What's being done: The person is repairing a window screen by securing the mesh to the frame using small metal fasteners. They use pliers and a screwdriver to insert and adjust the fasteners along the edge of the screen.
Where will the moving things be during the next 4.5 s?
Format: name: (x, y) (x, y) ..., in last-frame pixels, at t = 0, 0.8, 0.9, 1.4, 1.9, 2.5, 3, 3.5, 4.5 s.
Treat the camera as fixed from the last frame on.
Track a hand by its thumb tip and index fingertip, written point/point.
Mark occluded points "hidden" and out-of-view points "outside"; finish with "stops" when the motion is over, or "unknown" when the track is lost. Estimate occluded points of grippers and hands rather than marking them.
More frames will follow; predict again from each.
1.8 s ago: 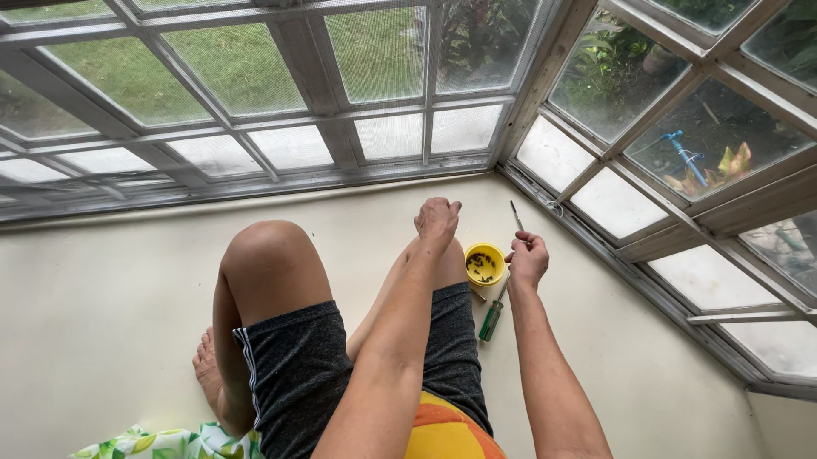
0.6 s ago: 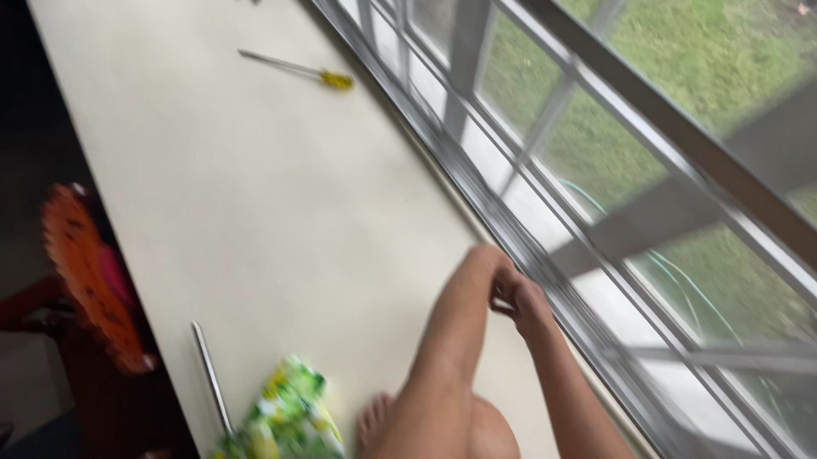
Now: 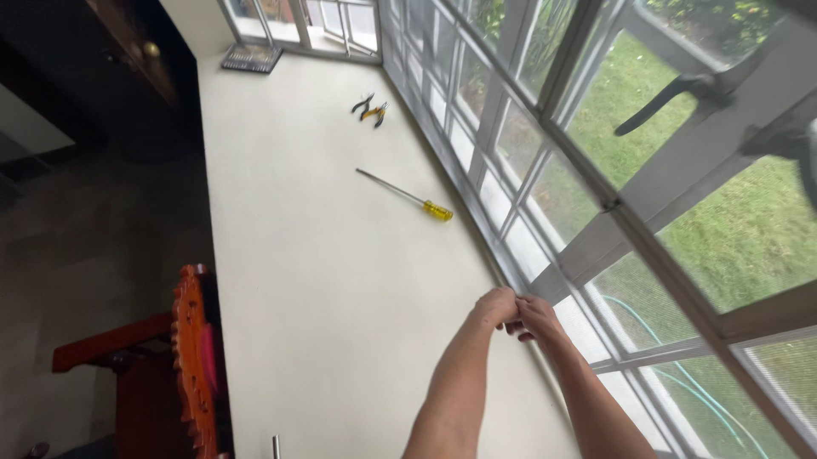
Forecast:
yellow-and-black combination pliers: (374, 113) (374, 113) (374, 113) (374, 113) (374, 113) (374, 113) (423, 184) (476, 248) outside
black needle-nose pliers: (363, 105) (363, 105) (363, 105) (363, 105) (363, 105) (363, 105) (404, 163) (479, 240) outside
left hand: (514, 314)/(510, 320) (542, 287)/(537, 287) (543, 290)/(537, 292) (544, 310)/(539, 308) (450, 243)/(447, 235) (431, 200)/(428, 185) (423, 214)/(423, 208) (485, 287)/(479, 279) (568, 450)/(589, 454)
right hand: (515, 298)/(507, 304) (549, 282)/(537, 284) (553, 289)/(539, 293) (536, 318)/(542, 313) (446, 266)/(453, 253) (416, 239)/(436, 217) (440, 230)/(450, 222) (477, 262)/(480, 273) outside

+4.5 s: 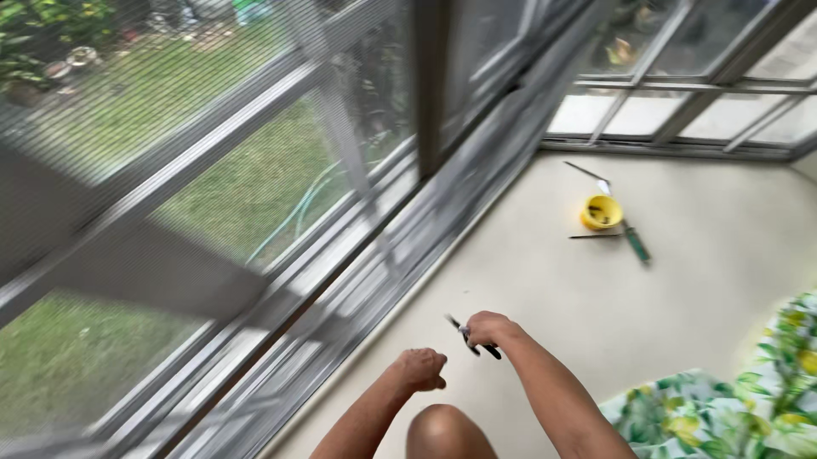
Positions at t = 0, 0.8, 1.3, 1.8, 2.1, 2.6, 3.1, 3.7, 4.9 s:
yellow-and-black combination pliers: (475, 337) (527, 221) (551, 163) (553, 128) (561, 122) (568, 117) (563, 112) stops
black needle-nose pliers: (467, 337) (525, 220) (533, 213) stops
left hand: (442, 384)/(436, 365) (482, 223)/(478, 219) (529, 183)/(527, 180) (548, 145)/(547, 148) (555, 154)/(549, 149) (512, 163)/(518, 140) stops
right hand: (474, 344)/(481, 343) (515, 236)/(521, 238) (543, 171)/(540, 176) (542, 139)/(546, 140) (554, 133)/(553, 137) (552, 137)/(566, 128) stops

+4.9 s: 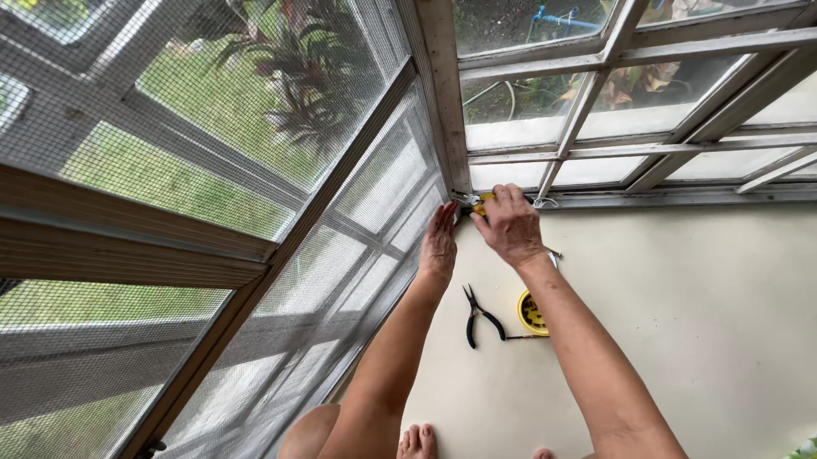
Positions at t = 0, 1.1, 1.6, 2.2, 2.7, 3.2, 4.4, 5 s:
yellow-and-black combination pliers: (479, 201) (519, 234) stops
thin metal mini screwdriver: (553, 252) (521, 229) (529, 248) (483, 197) (469, 192) stops
right hand: (475, 217)/(491, 205) (532, 243)/(532, 238) (533, 250)/(534, 246) (480, 206)/(476, 195) (469, 205)/(464, 193) (469, 202)/(465, 194) (473, 196)/(475, 192) (459, 197)/(464, 191)

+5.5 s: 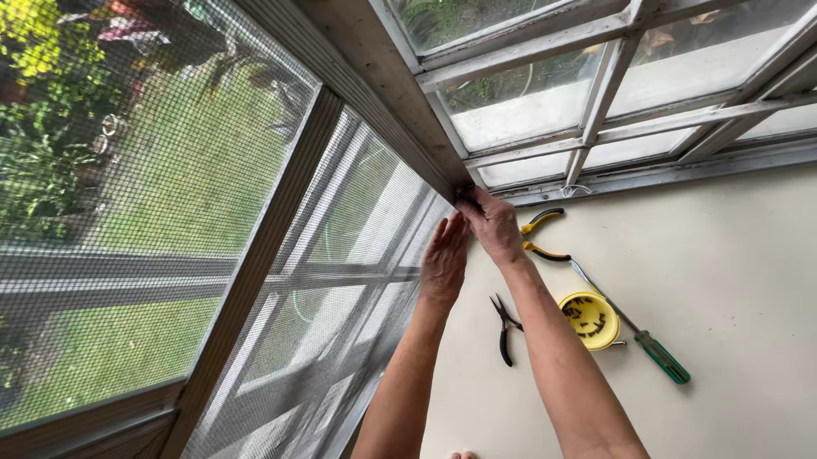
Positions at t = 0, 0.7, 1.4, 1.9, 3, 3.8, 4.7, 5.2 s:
left hand: (458, 250)/(465, 218) (458, 250)/(466, 218) (458, 249)/(468, 219) (460, 247)/(468, 218) (472, 248)/(475, 217) (458, 253)/(467, 222) (452, 212)/(461, 206) (440, 226)/(455, 212)

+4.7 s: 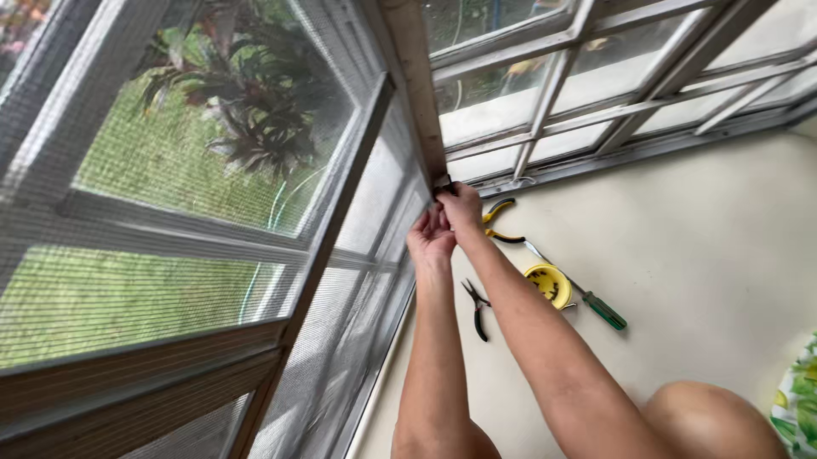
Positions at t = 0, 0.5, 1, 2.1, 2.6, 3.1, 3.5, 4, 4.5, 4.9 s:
left hand: (425, 210)/(433, 202) (417, 223)/(428, 208) (448, 223)/(441, 218) (449, 213)/(442, 199) (437, 211)/(437, 194) (441, 212)/(439, 195) (446, 210)/(444, 192) (449, 202)/(441, 193) (440, 203)/(434, 196) (445, 209)/(442, 203)
right hand: (439, 189)/(442, 197) (436, 200)/(437, 203) (439, 201)/(437, 187) (449, 188)/(452, 190) (450, 189)/(455, 186) (450, 184)/(454, 186) (448, 186)/(449, 190) (446, 188)/(446, 192) (434, 202)/(433, 195) (442, 207)/(438, 200)

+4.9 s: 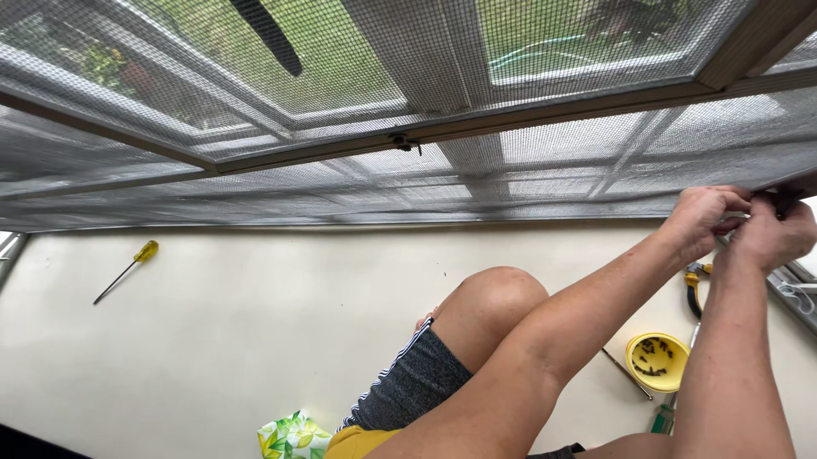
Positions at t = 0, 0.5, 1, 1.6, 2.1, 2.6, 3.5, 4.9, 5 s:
yellow-and-black combination pliers: (694, 277) (694, 277) (694, 277) (694, 277) (694, 277) (694, 277) (694, 277) (815, 253) (815, 251)
thin metal mini screwdriver: (779, 204) (796, 219) (814, 235) (815, 221) (816, 219) (748, 260) (657, 298) (714, 289) (714, 289)
left hand: (744, 206)/(753, 199) (745, 211)/(758, 201) (780, 208)/(785, 196) (807, 188)/(787, 192) (807, 193)/(793, 196) (816, 208)/(791, 208) (809, 207)/(789, 211) (811, 199)/(805, 197) (811, 199)/(806, 196)
right hand: (752, 200)/(764, 191) (771, 202)/(775, 204) outside outside outside (761, 273)/(759, 260) (649, 308)/(656, 308) outside outside

